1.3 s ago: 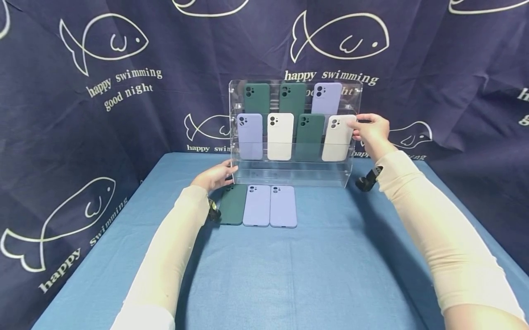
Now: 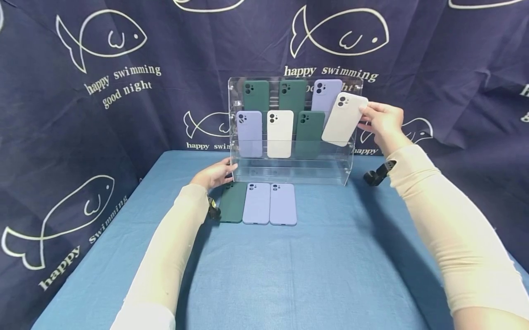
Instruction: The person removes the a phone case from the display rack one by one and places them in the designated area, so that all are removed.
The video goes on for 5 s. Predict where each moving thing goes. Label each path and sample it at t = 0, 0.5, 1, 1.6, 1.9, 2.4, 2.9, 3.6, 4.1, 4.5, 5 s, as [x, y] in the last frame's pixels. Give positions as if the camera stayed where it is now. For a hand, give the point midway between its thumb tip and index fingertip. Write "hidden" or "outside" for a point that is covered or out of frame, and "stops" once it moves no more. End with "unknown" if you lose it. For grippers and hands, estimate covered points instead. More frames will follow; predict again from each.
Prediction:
white phone case: [345, 119] [351, 114] [343, 137] [326, 177] [320, 188] [314, 199] [310, 203] stops
right hand: [364, 105] [374, 99] [366, 119] [345, 159] [339, 169] [330, 183] [324, 190] stops

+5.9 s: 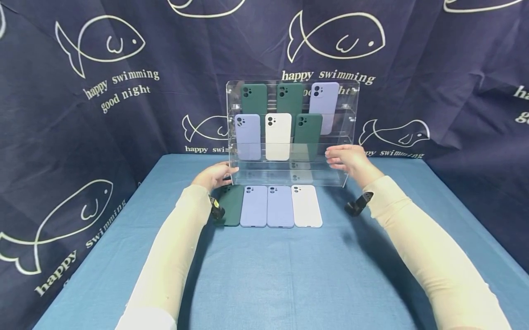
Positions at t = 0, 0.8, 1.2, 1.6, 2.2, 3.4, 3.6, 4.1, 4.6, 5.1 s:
dark green phone case: [308, 138] [308, 138] [308, 137] [307, 137] [309, 133] [324, 119] [330, 118] [334, 131] [333, 158] [333, 183]
right hand: [331, 152] [330, 127] [325, 130] [323, 133] [327, 129] [343, 117] [348, 116] [351, 128] [351, 153] [350, 175]

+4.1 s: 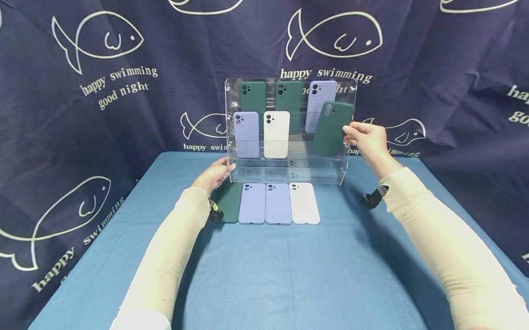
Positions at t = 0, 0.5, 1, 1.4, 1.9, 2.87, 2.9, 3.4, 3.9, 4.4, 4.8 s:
dark green phone case: [332, 129] [330, 156] [330, 181] [330, 194] [330, 201] [329, 203] stops
right hand: [349, 126] [349, 150] [348, 173] [346, 186] [344, 195] [343, 199] [343, 199] [344, 189] [343, 178] [337, 165] [327, 151]

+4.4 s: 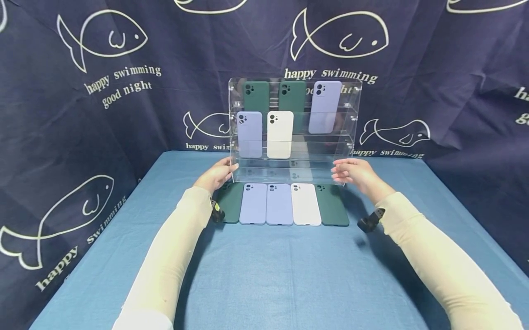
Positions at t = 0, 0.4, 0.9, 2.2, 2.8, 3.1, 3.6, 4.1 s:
white phone case: [280, 135] [280, 135] [280, 135] [280, 135] [281, 133] [287, 124] [303, 113] [317, 119]
right hand: [340, 166] [331, 152] [318, 130] [297, 131] [298, 131] [304, 124] [320, 114] [334, 118]

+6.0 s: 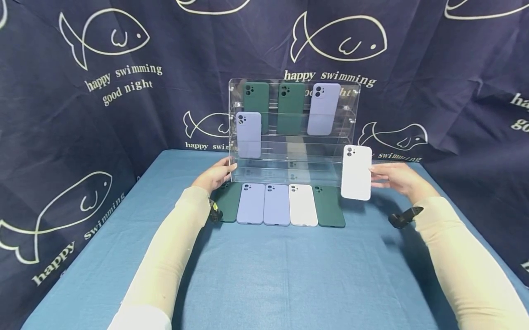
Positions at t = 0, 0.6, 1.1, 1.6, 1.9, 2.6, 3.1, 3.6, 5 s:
white phone case: [356, 172] [361, 196] [358, 204] [355, 206] stops
right hand: [374, 169] [377, 191] [372, 200] [369, 202] [369, 202] [369, 205] [369, 204] [370, 201] [351, 160]

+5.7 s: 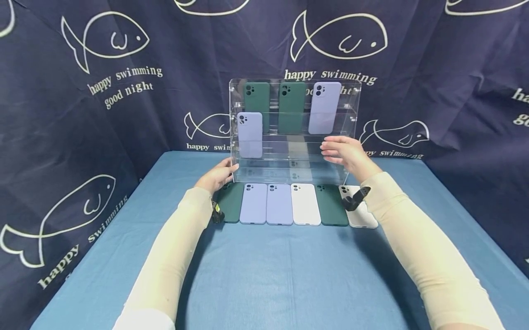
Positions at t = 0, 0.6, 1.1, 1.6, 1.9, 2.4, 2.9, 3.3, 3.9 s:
lavender phone case: [250, 135] [250, 135] [250, 135] [250, 135] [250, 135] [252, 135] [252, 132] [252, 123] [258, 119]
right hand: [329, 142] [299, 125] [281, 117] [267, 123] [264, 128] [266, 132] [266, 129] [268, 121] [273, 116]

